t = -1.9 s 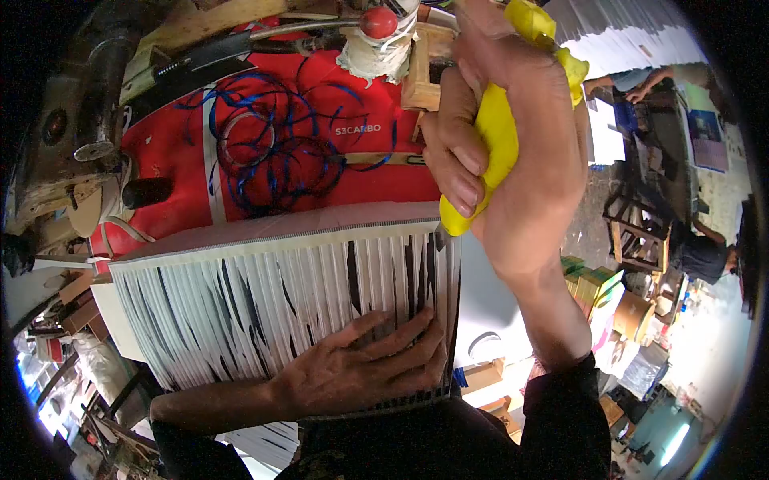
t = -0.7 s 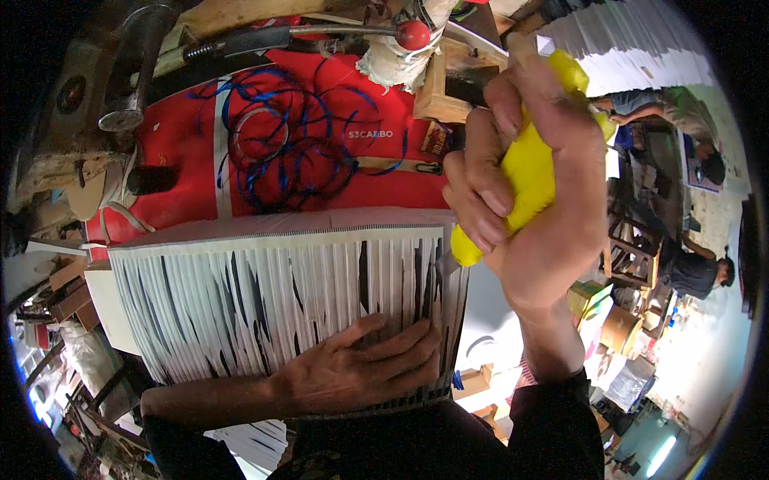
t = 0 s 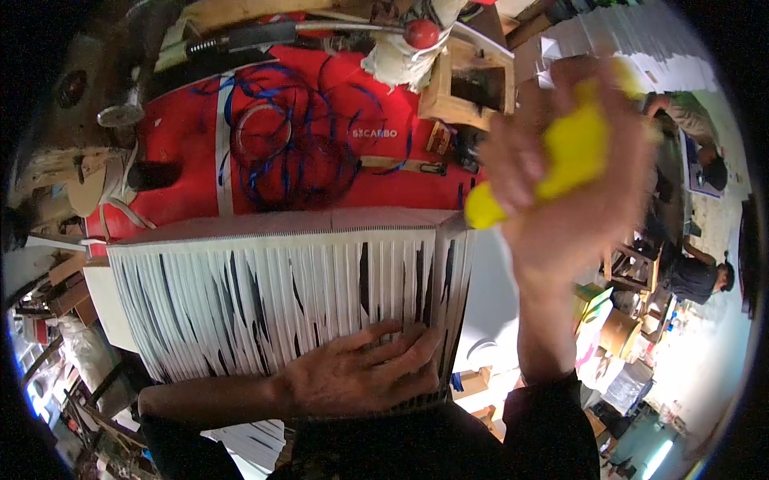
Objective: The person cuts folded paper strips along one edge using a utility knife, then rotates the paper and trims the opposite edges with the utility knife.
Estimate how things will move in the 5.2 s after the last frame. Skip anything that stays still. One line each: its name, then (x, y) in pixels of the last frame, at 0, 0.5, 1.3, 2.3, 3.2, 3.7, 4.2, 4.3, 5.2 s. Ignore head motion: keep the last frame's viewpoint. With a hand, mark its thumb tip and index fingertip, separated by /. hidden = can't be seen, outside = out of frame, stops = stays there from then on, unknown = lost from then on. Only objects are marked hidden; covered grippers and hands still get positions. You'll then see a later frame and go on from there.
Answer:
yellow utility knife: (567, 150) (532, 161) (454, 130) (439, 131) (504, 163) (467, 139) (483, 162) (473, 158) (437, 171)
left hand: (391, 385)/(423, 364) (388, 388)/(421, 361) (393, 386)/(423, 360) (384, 379)/(420, 356) (376, 392)/(388, 362) (372, 389)/(386, 362) (373, 387)/(397, 350) (375, 387)/(399, 349) (362, 387)/(380, 367)
right hand: (629, 85)/(561, 92) (594, 70)/(511, 110) (433, 79)/(408, 79) (411, 50)/(389, 67) (569, 55)/(473, 94) (500, 20)/(419, 48) (563, 16)/(450, 88) (557, 36)/(450, 98) (546, 32)/(406, 106)

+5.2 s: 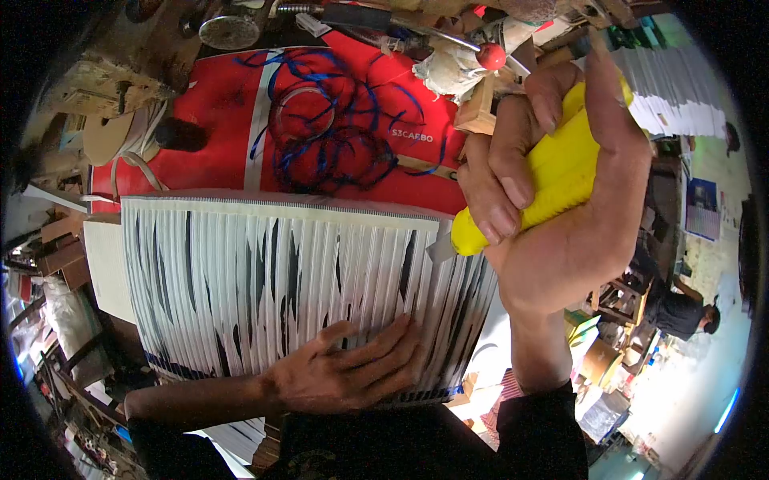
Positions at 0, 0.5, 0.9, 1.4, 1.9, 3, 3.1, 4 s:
yellow utility knife: (556, 168) (490, 133) (562, 165) (523, 142) (509, 136) (522, 154) (513, 148) (496, 139)
left hand: (382, 377)/(404, 357) (390, 381)/(406, 358) (373, 386)/(390, 366) (369, 385)/(391, 367) (367, 385)/(389, 369) (357, 384)/(375, 371) (357, 385)/(375, 372) (355, 387)/(378, 359)
right hand: (634, 103)/(547, 119) (498, 55)/(468, 81) (644, 86)/(551, 107) (607, 39)/(520, 73) (591, 50)/(491, 43) (587, 81)/(517, 105) (573, 66)/(496, 99) (607, 55)/(487, 93)

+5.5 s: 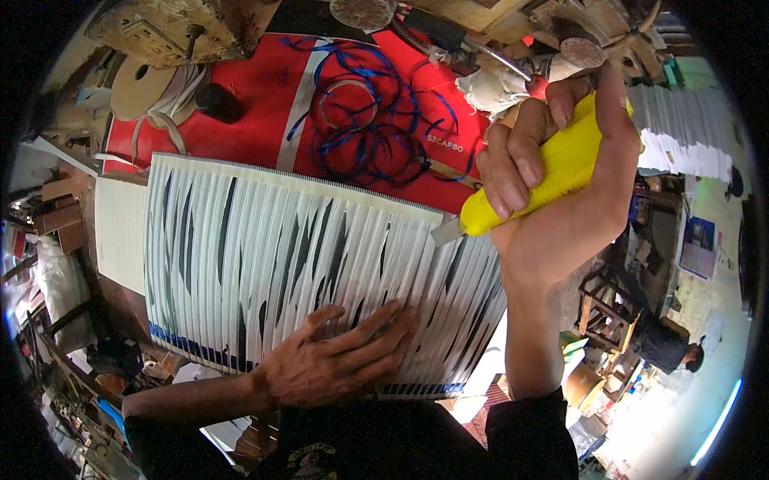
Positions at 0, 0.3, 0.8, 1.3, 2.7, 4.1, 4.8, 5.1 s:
yellow utility knife: (561, 164) (554, 157) (539, 145) (483, 127) (536, 152) (494, 129) (499, 132) (492, 131)
left hand: (369, 375)/(397, 345) (372, 375)/(395, 349) (374, 377)/(400, 345) (376, 378)/(399, 348) (362, 372)/(386, 330) (363, 365)/(384, 320) (356, 365)/(377, 320) (356, 364)/(378, 315)
right hand: (625, 96)/(561, 116) (629, 89)/(561, 108) (600, 80)/(536, 100) (492, 45)/(477, 87) (620, 59)/(530, 94) (555, 37)/(488, 69) (572, 32)/(488, 70) (558, 21)/(477, 67)

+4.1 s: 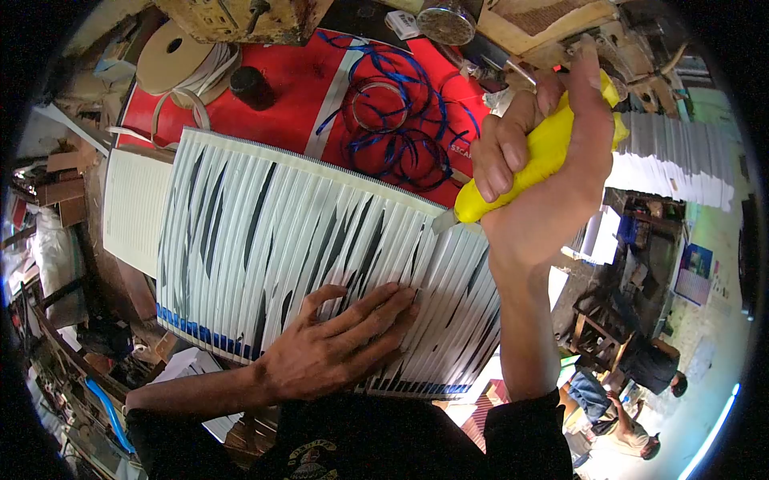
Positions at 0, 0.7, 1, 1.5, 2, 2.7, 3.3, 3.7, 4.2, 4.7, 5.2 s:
yellow utility knife: (543, 152) (550, 156) (546, 155) (505, 131) (585, 141) (513, 121) (538, 129) (509, 119) (562, 138) (495, 115) (633, 156)
left hand: (381, 361)/(408, 318) (375, 360)/(402, 317) (375, 359)/(404, 312) (372, 359)/(403, 314) (359, 354)/(387, 307) (363, 350)/(389, 301) (359, 347)/(381, 298) (359, 344)/(383, 296) (337, 340)/(360, 295) (345, 336)/(363, 291) (350, 294)/(372, 248)
right hand: (602, 84)/(545, 102) (618, 85)/(548, 104) (609, 75)/(542, 100) (544, 47)/(497, 85) (652, 72)/(588, 85) (555, 20)/(510, 82) (615, 50)/(535, 78) (563, 31)/(501, 78) (652, 76)/(564, 72) (558, 36)/(486, 71) unknown

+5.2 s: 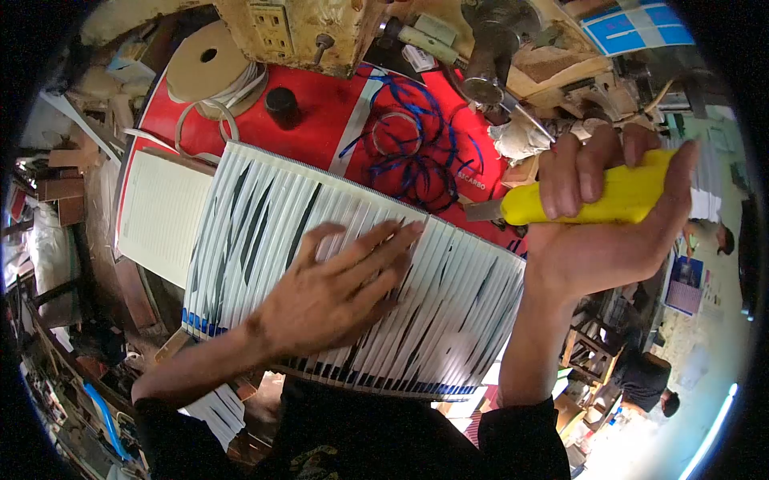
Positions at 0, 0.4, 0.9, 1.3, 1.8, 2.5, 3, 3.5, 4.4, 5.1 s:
yellow utility knife: (607, 196) (596, 205) (528, 179) (509, 161) (536, 167) (512, 178) (530, 186) (490, 173) (531, 195) (467, 160)
left hand: (381, 301)/(404, 261) (394, 303)/(412, 255) (356, 352)/(385, 309) (360, 354)/(388, 309) (357, 355)/(385, 310) (351, 347)/(377, 308) (352, 347)/(375, 307) (350, 347)/(378, 305) (348, 345)/(365, 299) unknown
right hand: (692, 168)/(629, 161) (666, 169)/(613, 166) (586, 132)/(532, 137) (555, 101)/(503, 123) (595, 120)/(540, 130) (575, 136)/(523, 145) (589, 136)/(535, 147) (544, 123)/(493, 145) (618, 156)/(545, 161) (504, 77)/(476, 116)

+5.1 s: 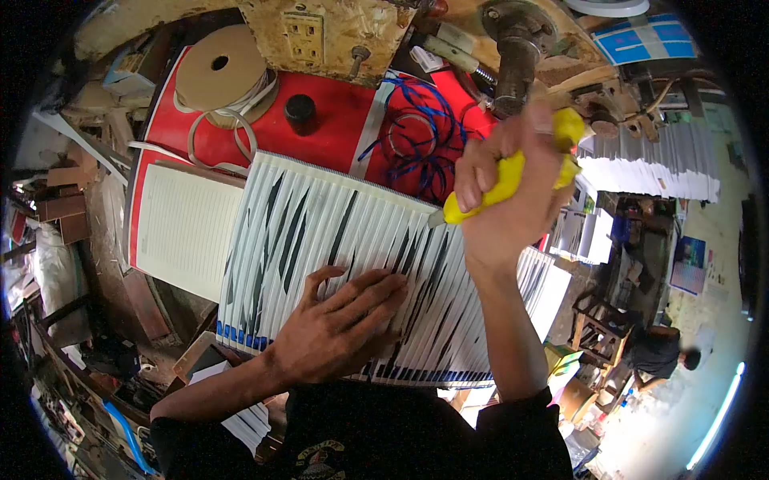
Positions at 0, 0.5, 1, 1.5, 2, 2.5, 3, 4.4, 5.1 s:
yellow utility knife: (509, 175) (527, 192) (615, 247) (544, 183) (518, 173) (490, 148) (538, 178) (458, 144) (475, 158)
right hand: (543, 105)/(515, 136) (575, 164)/(533, 170) (686, 229)/(631, 232) (600, 129)/(555, 148) (559, 114)/(521, 143) (501, 80)/(482, 111) (576, 131)/(537, 150) (452, 94)/(443, 114) (523, 109)/(481, 131)

